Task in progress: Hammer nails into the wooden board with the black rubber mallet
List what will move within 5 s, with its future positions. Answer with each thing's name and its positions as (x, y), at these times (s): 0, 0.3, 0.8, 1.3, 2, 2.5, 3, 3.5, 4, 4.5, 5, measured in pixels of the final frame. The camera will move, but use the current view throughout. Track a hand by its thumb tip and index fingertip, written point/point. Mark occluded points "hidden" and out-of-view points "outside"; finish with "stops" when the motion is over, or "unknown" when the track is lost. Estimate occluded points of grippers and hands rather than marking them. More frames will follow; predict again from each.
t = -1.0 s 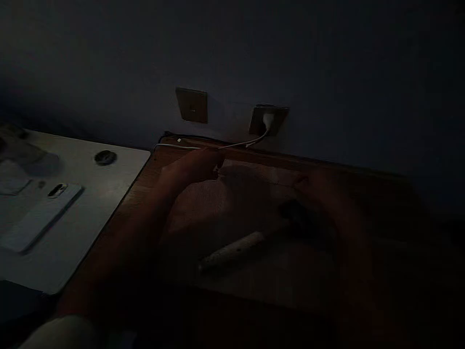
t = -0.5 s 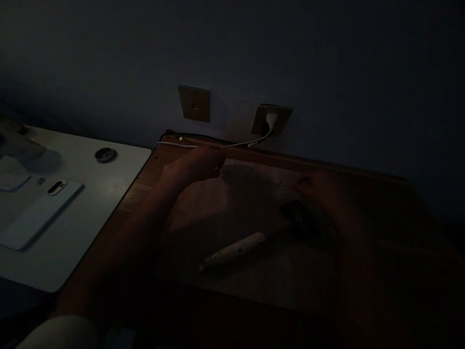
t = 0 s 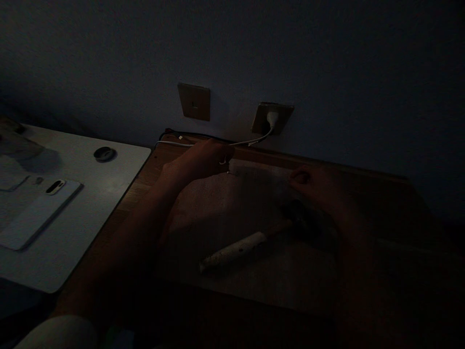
left hand: (221, 165)/(225, 165) (223, 167)/(228, 166) (227, 174)/(231, 178) (227, 171)/(231, 172) (236, 176)/(230, 179) (233, 172)/(237, 177) (239, 167)/(235, 167) (244, 173)/(248, 170) (247, 169)/(247, 168) (240, 211)/(239, 195) (170, 239)/(176, 223)
right hand: (291, 181)/(289, 182) (288, 181)/(285, 180) (278, 183)/(271, 182) (281, 181)/(280, 183) (270, 181)/(265, 182) (271, 179)/(266, 182) (263, 181)/(259, 174) (268, 176)/(255, 174) (267, 183)/(261, 171) (284, 179)/(281, 165) unknown

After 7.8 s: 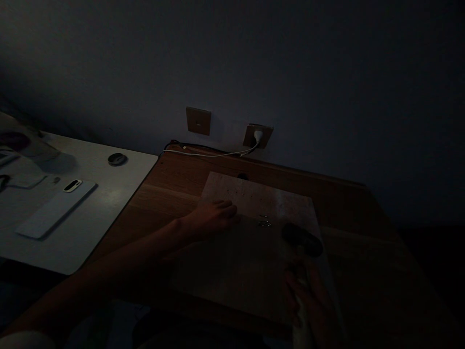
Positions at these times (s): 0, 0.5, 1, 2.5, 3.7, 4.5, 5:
black rubber mallet: (301, 277) (288, 231) (262, 210) (249, 216) stops
left hand: (230, 220)/(235, 221) (227, 189)/(230, 189) (228, 190)/(231, 191) (226, 190)/(232, 179) stops
right hand: (286, 268)/(289, 262) (271, 222)/(280, 212) (249, 204)/(252, 198) (240, 217)/(242, 201) (241, 217)/(243, 202) (240, 217)/(242, 202) (243, 215)/(247, 199)

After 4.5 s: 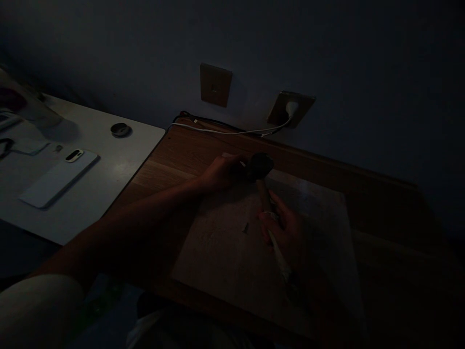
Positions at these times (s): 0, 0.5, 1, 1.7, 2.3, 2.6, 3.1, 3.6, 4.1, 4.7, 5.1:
left hand: (239, 175)/(248, 166) (241, 178)/(249, 167) (242, 177)/(250, 166) (238, 174)/(241, 175) stops

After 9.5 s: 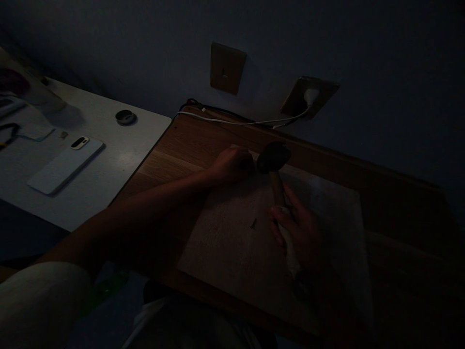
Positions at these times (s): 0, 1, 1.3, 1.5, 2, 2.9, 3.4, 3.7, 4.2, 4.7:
black rubber mallet: (281, 206) (282, 206) (285, 204) (289, 204) (288, 205) (295, 204) stops
small metal nail: (254, 223) (254, 223) (254, 223) hidden hidden (267, 160) (272, 161) (271, 162) (272, 161) hidden
left hand: (246, 169)/(250, 169) (246, 169)/(249, 170) (248, 169)/(255, 165) (259, 185)/(264, 186) (246, 222)/(256, 226) (260, 166)/(271, 164) (259, 171)/(265, 171) (260, 171)/(264, 171) (258, 170)/(266, 172) (259, 174)/(274, 159)
right hand: (269, 203)/(274, 180) (270, 203)/(277, 180) (272, 201)/(280, 178) (276, 201)/(284, 177) (275, 200)/(283, 178) (283, 197)/(290, 177) (283, 198)/(291, 176) (282, 199)/(290, 176) (282, 198)/(289, 176) (282, 201)/(288, 180)

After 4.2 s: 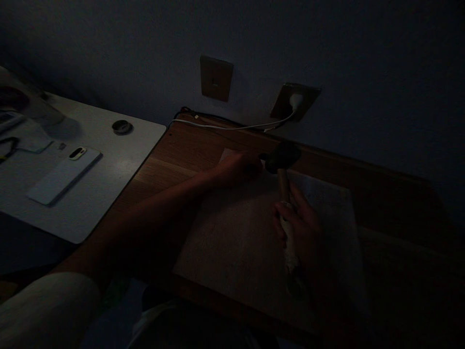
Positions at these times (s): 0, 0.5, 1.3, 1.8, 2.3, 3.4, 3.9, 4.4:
black rubber mallet: (286, 204) (285, 205) (279, 209) (282, 208) (279, 209) (315, 204) (313, 204) (307, 205)
small metal nail: (263, 164) hidden hidden hidden hidden (255, 174) hidden hidden
left hand: (251, 173)/(259, 174) (252, 176)/(266, 162) (252, 174)/(264, 161) (251, 173)/(262, 163) (251, 175)/(264, 161) (277, 214)/(279, 217) (259, 176)/(266, 175) (259, 177)/(268, 179)
right hand: (272, 199)/(280, 177) (272, 201)/(280, 181) (266, 205)/(272, 186) (267, 204)/(276, 183) (266, 205)/(272, 185) (304, 195)/(311, 199) (300, 197)/(306, 199) (297, 197)/(302, 196)

